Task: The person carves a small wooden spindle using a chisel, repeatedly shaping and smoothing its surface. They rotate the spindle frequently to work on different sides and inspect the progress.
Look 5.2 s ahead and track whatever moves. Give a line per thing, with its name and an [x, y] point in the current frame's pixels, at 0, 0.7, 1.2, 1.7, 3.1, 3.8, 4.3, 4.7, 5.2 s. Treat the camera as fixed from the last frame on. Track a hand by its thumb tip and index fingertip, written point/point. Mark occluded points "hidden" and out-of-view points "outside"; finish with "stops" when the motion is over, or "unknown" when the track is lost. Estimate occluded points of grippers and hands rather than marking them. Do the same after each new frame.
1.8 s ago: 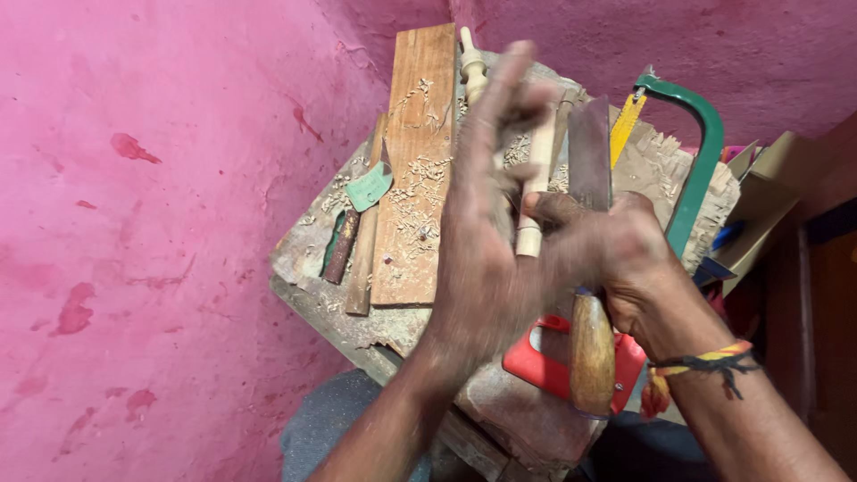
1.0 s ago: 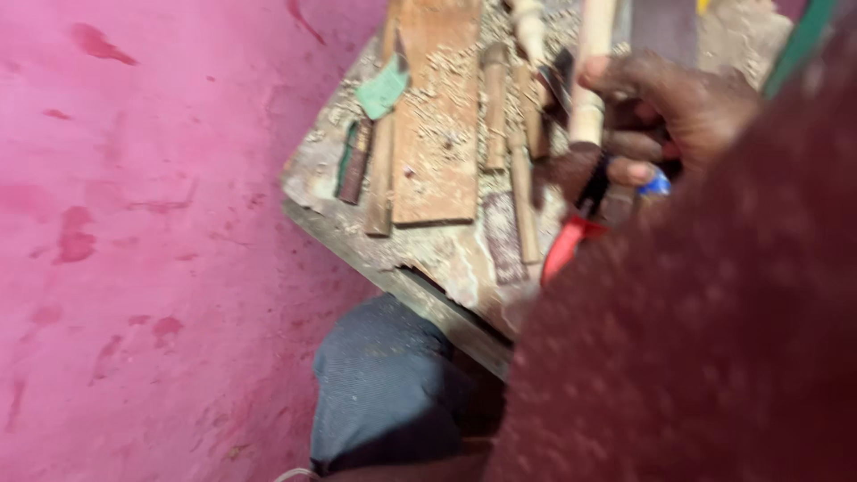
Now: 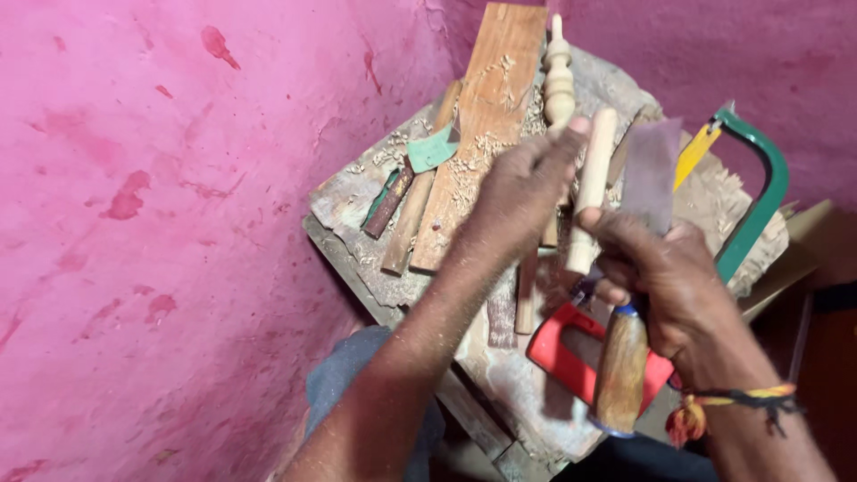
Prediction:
pale wooden dowel: [592, 191] [518, 138] [486, 105] [515, 69] [331, 10] [380, 58] [365, 45] [401, 80] [403, 83]
flat file with wooden handle: [632, 284] [605, 259] [584, 229] [613, 150] [341, 85] [379, 55] [367, 104] [411, 58] [417, 68]
left hand: [577, 129]/[576, 148] [509, 91]/[554, 109] [466, 63]/[514, 82] [477, 20]/[552, 28] outside [342, 42]/[388, 58] [332, 24]/[369, 48] [373, 52]/[415, 61] [374, 57]/[406, 62]
right hand: [591, 215]/[599, 234] [642, 198]/[607, 191] [605, 143]/[592, 146] [649, 56]/[619, 89] [338, 127]/[358, 81] [370, 93]/[396, 52] [373, 140]/[386, 99] [403, 95]/[423, 54] [411, 110]/[430, 78]

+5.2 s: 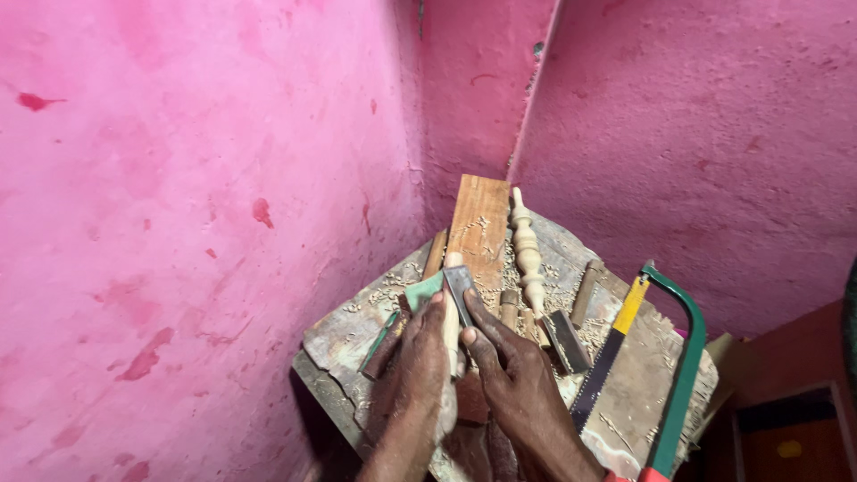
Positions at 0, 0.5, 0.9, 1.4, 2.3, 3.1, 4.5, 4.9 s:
pale wooden dowel: [451, 313] [433, 292] [468, 310] [493, 336] [480, 309] [485, 307] [486, 294] [511, 326]
flat file with wooden handle: [465, 305] [451, 335] [486, 301] [512, 277] [556, 355] [575, 363] [550, 364] [613, 385]
tan wooden spindle with knob end: [526, 361] [526, 361] [526, 361] [526, 361] [526, 361] [526, 361] [526, 361] [572, 360]
left hand: [433, 299]/[449, 294] [417, 282]/[438, 281] [454, 299]/[472, 300] [483, 315]/[501, 329] [466, 296]/[489, 296] [504, 325]/[490, 293] [452, 303]/[452, 295] [506, 341]/[513, 334]
right hand: [467, 341]/[471, 308] [460, 366]/[459, 327] [491, 336]/[490, 302] [507, 307]/[511, 279] [550, 298]/[555, 290] [567, 309]/[552, 297] [526, 398]/[547, 380] [562, 347]/[584, 341]

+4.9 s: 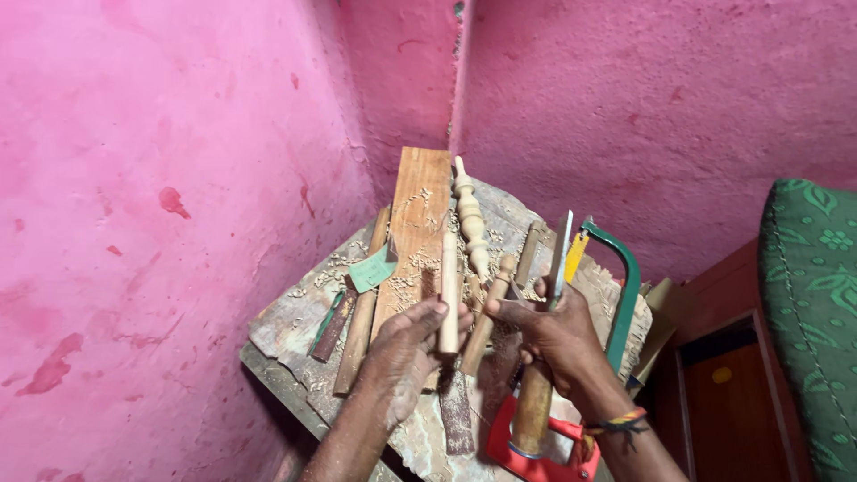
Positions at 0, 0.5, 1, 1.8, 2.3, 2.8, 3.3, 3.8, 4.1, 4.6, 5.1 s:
pale wooden dowel: [449, 292] [474, 310] [472, 301] [466, 307] [468, 318] [468, 319] [471, 303] [482, 319] [470, 326] [454, 329] [445, 330]
flat file with wooden handle: [545, 335] [546, 330] [545, 327] [559, 308] [562, 310] [562, 312] [567, 312] [587, 299] [582, 303] [567, 307] [567, 311]
tan wooden spindle with knob end: [487, 315] [490, 314] [492, 303] [503, 306] [499, 317] [501, 318] [517, 281] [575, 250] [559, 257] [538, 267] [536, 269]
left hand: [442, 307]/[453, 300] [472, 328]/[468, 309] [476, 343]/[471, 303] [467, 319]/[467, 285] [461, 315]/[463, 284] [456, 316]/[462, 285] [458, 315]/[464, 286] [473, 328]/[482, 330] [476, 323]/[486, 311] [479, 323]/[481, 310] [480, 328]/[471, 299]
right hand: [495, 306]/[518, 298] [495, 303]/[524, 291] [496, 300]/[536, 288] [497, 314]/[542, 292] [497, 311]/[549, 299] [494, 309]/[547, 299] [513, 299]/[558, 290] [590, 246]/[589, 252] [575, 253]/[589, 268] [546, 265]/[541, 263] [552, 270]/[560, 278]

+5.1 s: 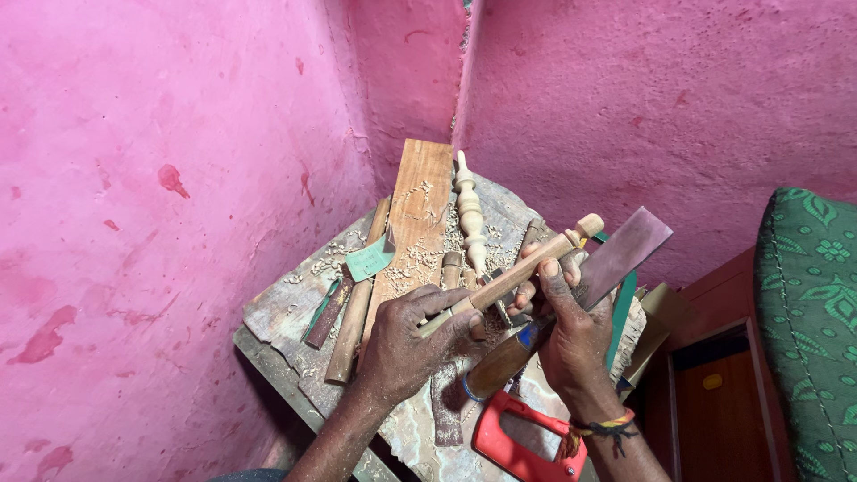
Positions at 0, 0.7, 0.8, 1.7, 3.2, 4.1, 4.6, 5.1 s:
pale wooden dowel: [439, 321] [436, 322] [436, 322] [405, 287] [381, 292] [371, 301] [368, 302] [370, 291]
flat file with wooden handle: [562, 308] [560, 308] [556, 307] [532, 325] [538, 319] [524, 333] stops
tan wooden spindle with knob end: [533, 264] [521, 264] [519, 261] [516, 271] [524, 268] [514, 274] [511, 277] [509, 270]
left hand: [474, 320]/[467, 292] [466, 317]/[474, 312] [467, 318]/[472, 308] [343, 258]/[368, 271] [451, 296]/[435, 273] [452, 304]/[441, 272] [449, 306]/[427, 263] [441, 291]/[422, 261]
right hand: [549, 266]/[556, 275] [520, 272]/[555, 280] [515, 273]/[552, 282] [542, 262]/[525, 262] [514, 271]/[537, 285] [517, 280]/[526, 285] [515, 282]/[533, 292] [510, 282]/[533, 292]

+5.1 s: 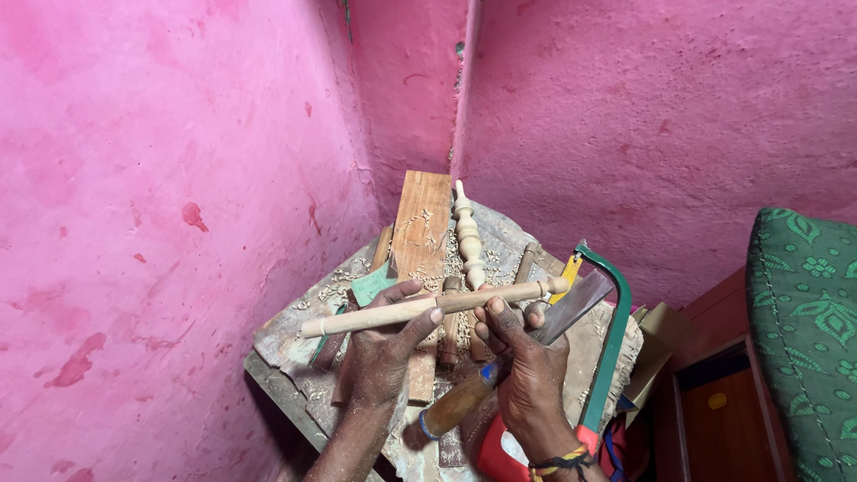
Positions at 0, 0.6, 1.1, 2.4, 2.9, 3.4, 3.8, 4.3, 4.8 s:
pale wooden dowel: [370, 317] [388, 322] [384, 319] [401, 278] [407, 277] [407, 280] [408, 282] [409, 285] [458, 330]
flat file with wooden handle: [517, 353] [530, 339] [528, 342] [475, 329] [469, 330] [464, 333] [464, 332] [486, 330] [540, 366]
tan wooden spindle with knob end: [501, 295] [509, 293] [509, 292] hidden hidden hidden hidden [450, 346] [450, 346]
left hand: [437, 316]/[419, 287] [429, 311]/[433, 311] [434, 309]/[436, 310] [390, 279]/[423, 283] [397, 282]/[421, 282] [408, 287]/[416, 293] [408, 287]/[418, 293] [412, 293]/[418, 304] [434, 331]/[446, 327]
right hand: [502, 306]/[525, 316] [493, 296]/[505, 300] [504, 291]/[515, 297] [461, 351]/[482, 344] [459, 351]/[483, 346] [456, 360]/[480, 345] [458, 362]/[477, 350] [469, 350]/[486, 348] [508, 297]/[506, 317]

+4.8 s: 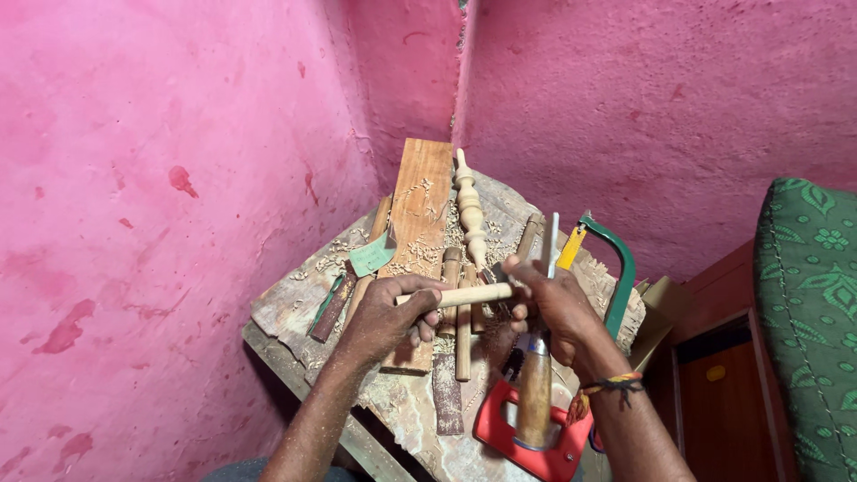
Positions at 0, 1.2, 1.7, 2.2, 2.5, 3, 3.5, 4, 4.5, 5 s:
pale wooden dowel: [458, 296] [388, 272] [376, 271] [363, 261] [362, 261] [386, 274] [399, 279] [390, 274] [412, 285] [402, 278]
flat file with wooden handle: [541, 332] [506, 308] [412, 307] [395, 321] [392, 318] [408, 295] [422, 288] [411, 307] [437, 275] [419, 296]
left hand: [434, 297]/[446, 293] [374, 256]/[408, 264] [360, 257]/[382, 264] [347, 258]/[360, 255] [346, 256]/[364, 248] [365, 274]/[373, 256] [381, 269]/[386, 250] [375, 263]/[385, 248] [395, 266]/[407, 249] [394, 265]/[397, 245]
right hand: [510, 263]/[507, 284] [507, 258]/[476, 279] [425, 347]/[426, 303] [408, 355]/[400, 313] [409, 353]/[403, 309] [421, 336]/[414, 289] [438, 336]/[433, 299] [429, 333]/[422, 293] [441, 318]/[441, 282] [432, 309]/[427, 266]

